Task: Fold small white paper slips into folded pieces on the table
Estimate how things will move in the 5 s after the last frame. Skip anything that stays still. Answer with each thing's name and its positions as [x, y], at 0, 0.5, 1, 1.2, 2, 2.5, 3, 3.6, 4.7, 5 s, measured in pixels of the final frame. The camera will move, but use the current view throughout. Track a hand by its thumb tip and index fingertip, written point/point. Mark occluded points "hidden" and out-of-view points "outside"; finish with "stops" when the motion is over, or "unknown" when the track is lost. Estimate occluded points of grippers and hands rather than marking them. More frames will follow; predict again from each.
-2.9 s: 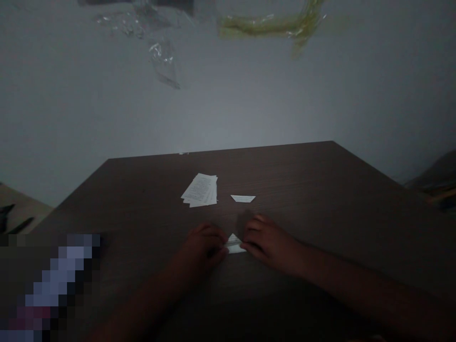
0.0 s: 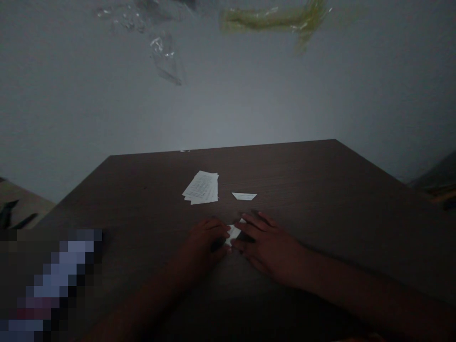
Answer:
white paper slip folded into a triangle: [234, 234] [235, 234] [239, 238] [239, 238] [238, 239] [236, 244] [236, 243] [236, 243] [231, 242] [228, 239]
left hand: [223, 249]/[230, 240] [224, 251]/[230, 244] [226, 251]/[236, 247] [226, 252]/[235, 248] [224, 250]/[236, 249] [222, 249]/[231, 256] [224, 248]/[232, 255] [232, 261]/[234, 261] [220, 252]/[235, 239] [219, 247]/[231, 226]
right hand: [243, 252]/[230, 244] [250, 229]/[242, 225] [243, 236]/[241, 226] [251, 225]/[250, 218] [238, 245]/[237, 233] [240, 241]/[241, 228] [241, 237]/[243, 227] [245, 224]/[248, 219] [236, 243]/[235, 240] [237, 242]/[232, 241]

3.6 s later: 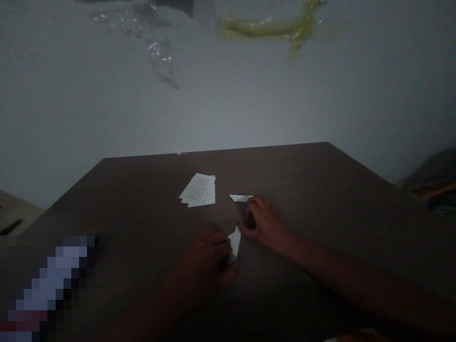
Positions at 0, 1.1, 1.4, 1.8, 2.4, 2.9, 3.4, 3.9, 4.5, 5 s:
white paper slip folded into a triangle: [234, 244] [228, 244] [225, 241] [228, 242] [231, 236] stops
left hand: [229, 262]/[232, 262] [217, 254]/[232, 241] [216, 249]/[228, 227] [218, 250]/[234, 226] [217, 242]/[222, 241] [216, 238]/[221, 240] [216, 237]/[220, 239] [214, 236]/[218, 238] [216, 240]/[222, 242] [215, 236]/[228, 236]
right hand: [242, 226]/[245, 221] [233, 244]/[233, 242] [234, 244]/[229, 242] [235, 243]/[236, 242] [241, 236]/[239, 237] [236, 239]/[235, 237] [237, 240]/[236, 242] [236, 240]/[235, 240] [236, 240]/[237, 240] [235, 236]/[234, 237]

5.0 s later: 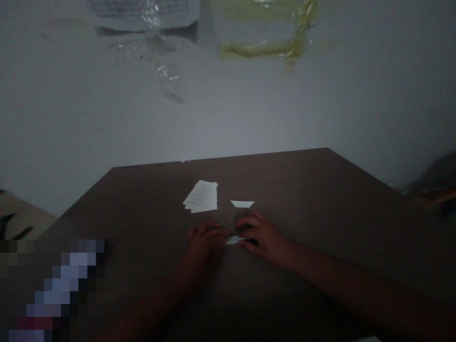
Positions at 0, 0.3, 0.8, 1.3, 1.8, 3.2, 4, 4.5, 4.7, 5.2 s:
white paper slip folded into a triangle: [234, 240] [232, 234] [232, 234] [232, 234] [232, 234] [237, 242] [233, 248] [235, 249] [235, 249] [229, 249]
left hand: [218, 242]/[231, 242] [216, 238]/[226, 240] [215, 238]/[225, 240] [216, 239]/[224, 241] [215, 237]/[223, 237] [222, 248]/[238, 242] [226, 249]/[234, 248] [226, 249]/[232, 254] [226, 249]/[234, 253] [222, 258]/[229, 246]
right hand: [238, 242]/[236, 243] [243, 232]/[245, 234] [241, 238]/[240, 235] [240, 235]/[241, 240] [240, 234]/[241, 240] [247, 242]/[245, 245] [238, 259]/[236, 261] [237, 264]/[237, 265] [238, 266]/[240, 269] [248, 264]/[246, 265]

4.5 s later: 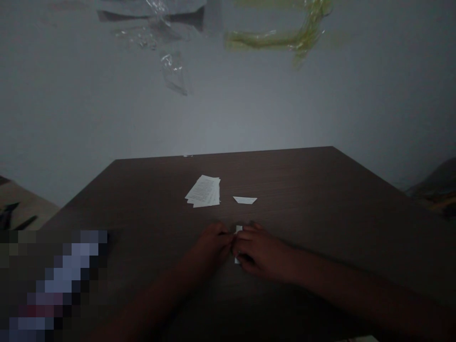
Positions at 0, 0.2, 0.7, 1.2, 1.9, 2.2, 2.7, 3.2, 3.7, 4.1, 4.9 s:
left hand: [227, 244]/[233, 249] [227, 244]/[235, 249] [223, 253]/[230, 241] [220, 248]/[233, 240] [225, 252]/[234, 244] [225, 250]/[234, 244] [226, 253]/[236, 244] [227, 252]/[238, 250] [229, 255]/[239, 254] [230, 258]/[240, 253] [230, 261]/[242, 250]
right hand: [237, 260]/[238, 261] [239, 261]/[241, 264] [249, 259]/[247, 260] [243, 256]/[241, 255] [244, 257]/[241, 252] [242, 254]/[241, 252] [239, 255]/[241, 257] [242, 252]/[242, 252] [245, 247]/[242, 242] [247, 240]/[246, 239] [248, 235]/[248, 237]

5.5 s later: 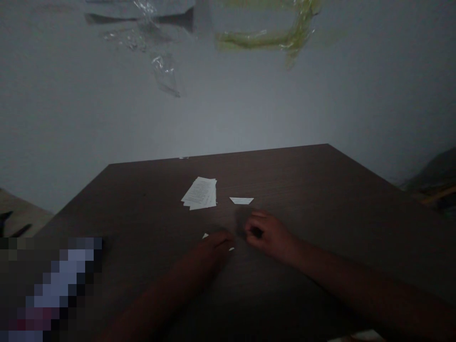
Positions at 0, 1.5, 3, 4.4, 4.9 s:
white paper slip folded into a triangle: [219, 244] [233, 258] [234, 253] [232, 247] [233, 247]
left hand: [219, 248]/[236, 249] [222, 270]/[234, 252] [219, 264]/[233, 254] [223, 269]/[240, 265] [222, 269]/[243, 269]
right hand: [248, 235]/[250, 237] [248, 240]/[249, 242] [245, 254]/[247, 256] [241, 258]/[243, 264] [242, 254]/[240, 255]

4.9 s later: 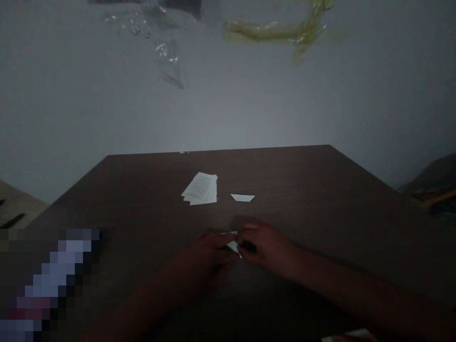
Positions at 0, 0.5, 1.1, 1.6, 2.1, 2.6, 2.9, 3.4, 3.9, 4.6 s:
left hand: [220, 265]/[241, 265] [219, 267]/[239, 268] [219, 271]/[245, 265] [217, 272]/[245, 264] [220, 258]/[237, 249] [217, 250]/[231, 234] [219, 247]/[228, 233] [229, 245]/[232, 229] [230, 246]/[234, 237] [229, 248]/[236, 242]
right hand: [240, 250]/[239, 252] [241, 246]/[241, 245] [242, 257]/[244, 253] [242, 251]/[244, 247] [241, 233]/[243, 235] [237, 253]/[233, 246] [234, 255]/[232, 244] [231, 239]/[232, 237] [231, 240]/[229, 235] [231, 245]/[229, 241]

